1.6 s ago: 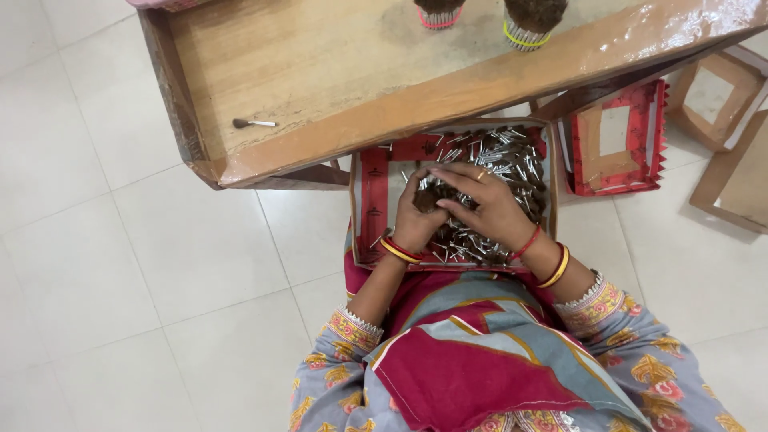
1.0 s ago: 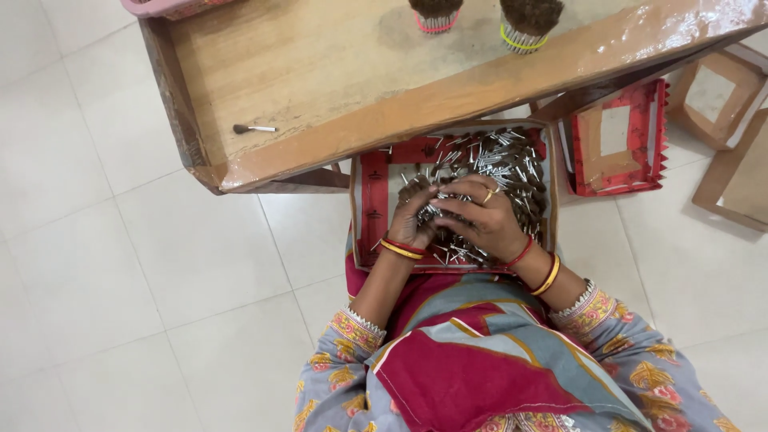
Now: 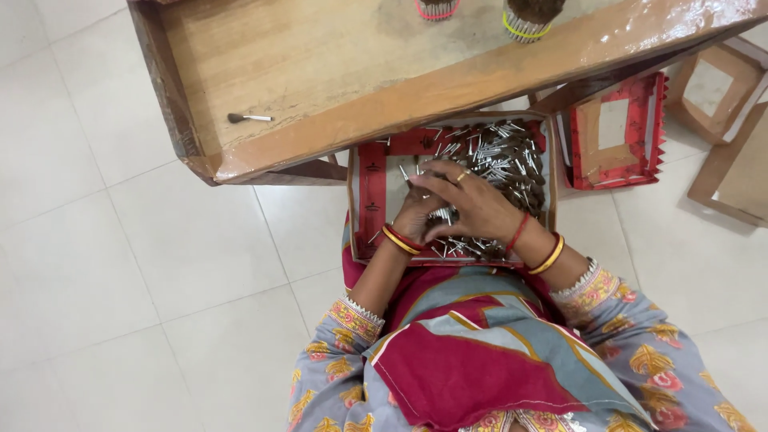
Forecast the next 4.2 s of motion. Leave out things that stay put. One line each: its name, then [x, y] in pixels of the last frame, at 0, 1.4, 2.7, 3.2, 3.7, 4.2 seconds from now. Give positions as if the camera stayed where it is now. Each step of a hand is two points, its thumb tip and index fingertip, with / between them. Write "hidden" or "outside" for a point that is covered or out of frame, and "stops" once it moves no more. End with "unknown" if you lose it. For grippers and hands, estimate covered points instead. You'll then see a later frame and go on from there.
bundle of brown brush heads with metal ferrules: [437, 209] [417, 196] [400, 205] [393, 197] [429, 208] [447, 209]
left hand: [440, 194]/[444, 172] [437, 204]/[426, 168] [410, 194]/[400, 188] [397, 184]/[390, 181] [433, 214]/[427, 177] [455, 218]/[454, 206]
right hand: [428, 236]/[414, 178] [437, 191]/[429, 171] [414, 156]/[401, 133] [412, 179]/[409, 170] [473, 172]/[448, 169] [455, 228]/[447, 180]

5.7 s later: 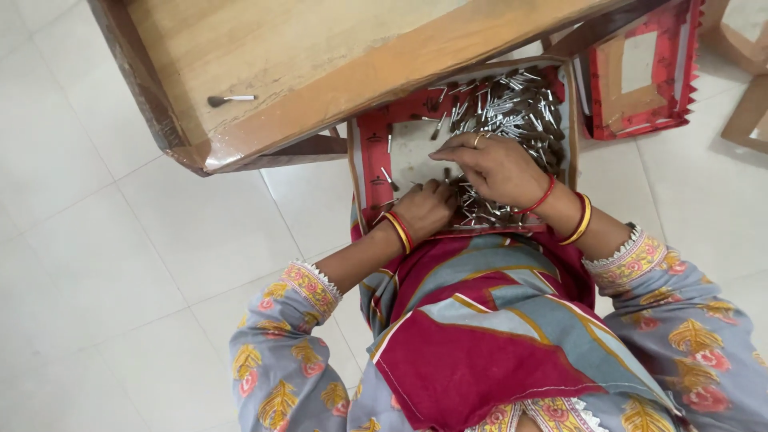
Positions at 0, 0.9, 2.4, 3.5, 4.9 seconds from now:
bundle of brown brush heads with metal ferrules: [446, 198] [432, 190] [431, 180] [429, 174] [435, 177]
left hand: [446, 211]/[446, 202] [429, 170]/[441, 151] [441, 174]/[445, 154] [449, 180]/[444, 145] [450, 173]/[452, 148]
right hand: [465, 165]/[436, 157] [428, 219]/[416, 182] [452, 164]/[445, 153] [446, 176]/[435, 160] [435, 206]/[413, 131]

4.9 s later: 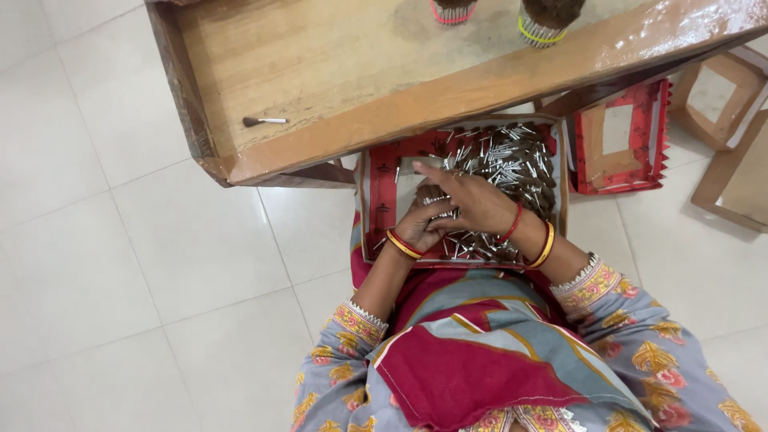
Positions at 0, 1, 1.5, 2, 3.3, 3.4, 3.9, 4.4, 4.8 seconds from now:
bundle of brown brush heads with metal ferrules: [436, 204] [434, 216] [436, 209] [440, 213] [421, 215] [406, 212] [390, 198] [435, 225] [401, 177]
left hand: [449, 201]/[452, 179] [446, 212]/[446, 167] [449, 216]/[419, 159] [451, 220]/[429, 167] [430, 207]/[430, 198] [415, 203]/[411, 196] [402, 206]/[394, 174] [440, 234]/[441, 228] [400, 182]/[402, 176]
right hand: [435, 230]/[420, 159] [434, 254]/[407, 185] [445, 197]/[438, 179] [447, 196]/[440, 171] [432, 166]/[428, 156] [428, 163]/[436, 147] [429, 169]/[405, 159] [471, 186]/[454, 177] [425, 174]/[414, 167]

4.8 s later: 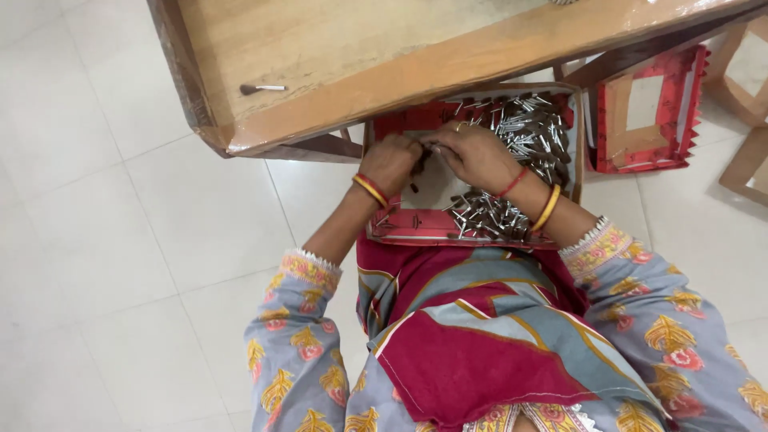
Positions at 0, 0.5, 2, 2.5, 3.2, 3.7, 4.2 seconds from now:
bundle of brown brush heads with metal ferrules: [413, 158] [399, 199] [429, 180] [439, 189] [441, 185] [440, 185] [437, 176]
left hand: [412, 164]/[414, 158] [401, 206]/[399, 201] [450, 189]/[439, 148] [448, 173]/[452, 158] [452, 177]/[461, 150] [451, 178]/[458, 147] [449, 182]/[454, 140]
right hand: [437, 155]/[425, 148] [451, 160]/[424, 155] [451, 188]/[436, 169] [427, 221]/[415, 166] [442, 206]/[422, 138] [443, 203]/[424, 130] [439, 207]/[413, 146]

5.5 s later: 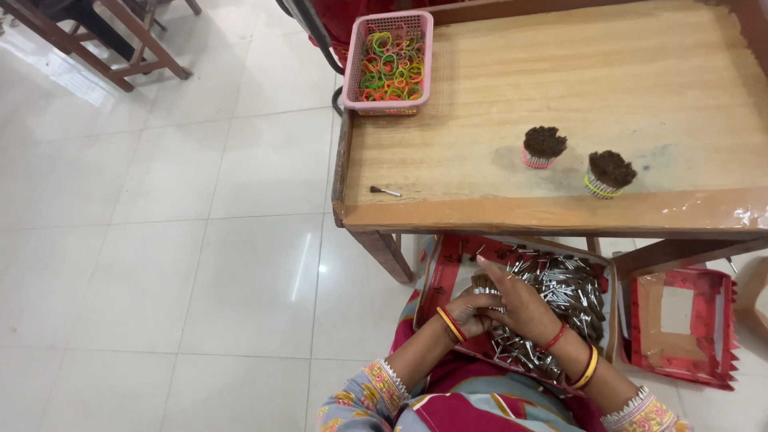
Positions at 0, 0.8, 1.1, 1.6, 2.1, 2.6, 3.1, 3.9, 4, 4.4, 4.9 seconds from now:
bundle of brown brush heads with metal ferrules: [486, 292] [509, 299] [515, 300] [524, 312] [526, 312] [525, 305] [554, 287] [558, 291] [556, 293] [559, 301] [534, 300]
pink-red rubber band: hidden hidden hidden hidden hidden hidden [527, 272] [505, 286] [505, 286] [502, 289] [498, 293]
left hand: [499, 301]/[507, 286] [486, 278]/[510, 281] [498, 279]/[523, 289] [392, 90]/[392, 88] [395, 99]/[395, 98] [389, 67]/[384, 68] [527, 252]/[530, 248] [470, 273]/[481, 265] [483, 289]/[492, 284] [506, 305]/[503, 295] [502, 287]/[504, 274]
right hand: [486, 315]/[481, 258] [503, 283]/[510, 281] [501, 294]/[507, 289] [515, 294]/[511, 298] [518, 297]/[513, 301] [519, 289]/[515, 293] [567, 256]/[553, 265] [572, 266]/[560, 271] [570, 267]/[559, 272] [573, 277]/[564, 282] [547, 276]/[537, 281]

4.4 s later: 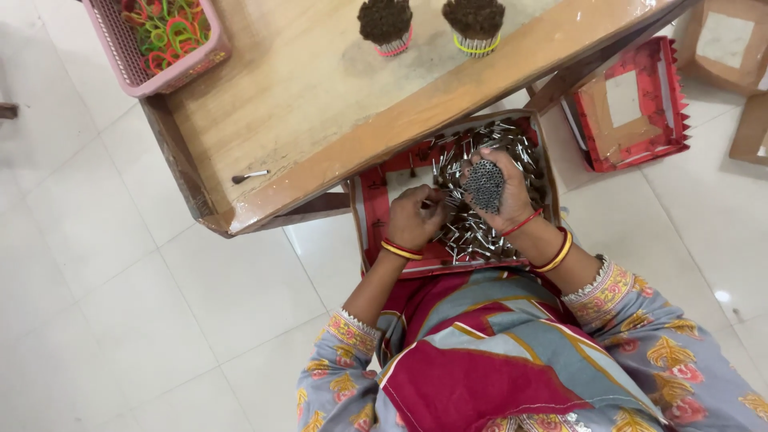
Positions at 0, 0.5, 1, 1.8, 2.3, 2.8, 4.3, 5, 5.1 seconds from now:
bundle of brown brush heads with metal ferrules: [485, 184] [463, 193] [450, 214] [454, 206] [455, 198] [446, 197] [346, 87] [346, 117] [346, 117]
pink-red rubber band: [431, 195] [426, 205] [420, 216] [432, 190] [427, 190] hidden [364, 95] [360, 133] [360, 133]
left hand: [443, 208]/[436, 200] [426, 198]/[423, 183] [412, 189]/[418, 185] [426, 197]/[424, 186] [430, 199]/[390, 162] [467, 213]/[453, 169] [394, 83]/[364, 60] [488, 228]/[496, 207] [483, 223]/[485, 206]
right hand: [489, 150]/[482, 160] [465, 162]/[458, 171] [445, 181]/[440, 194] [446, 182]/[441, 191] [455, 163]/[447, 172] [449, 163]/[434, 169] [462, 279]/[462, 271] [485, 280]/[477, 273] [484, 251]/[477, 238]

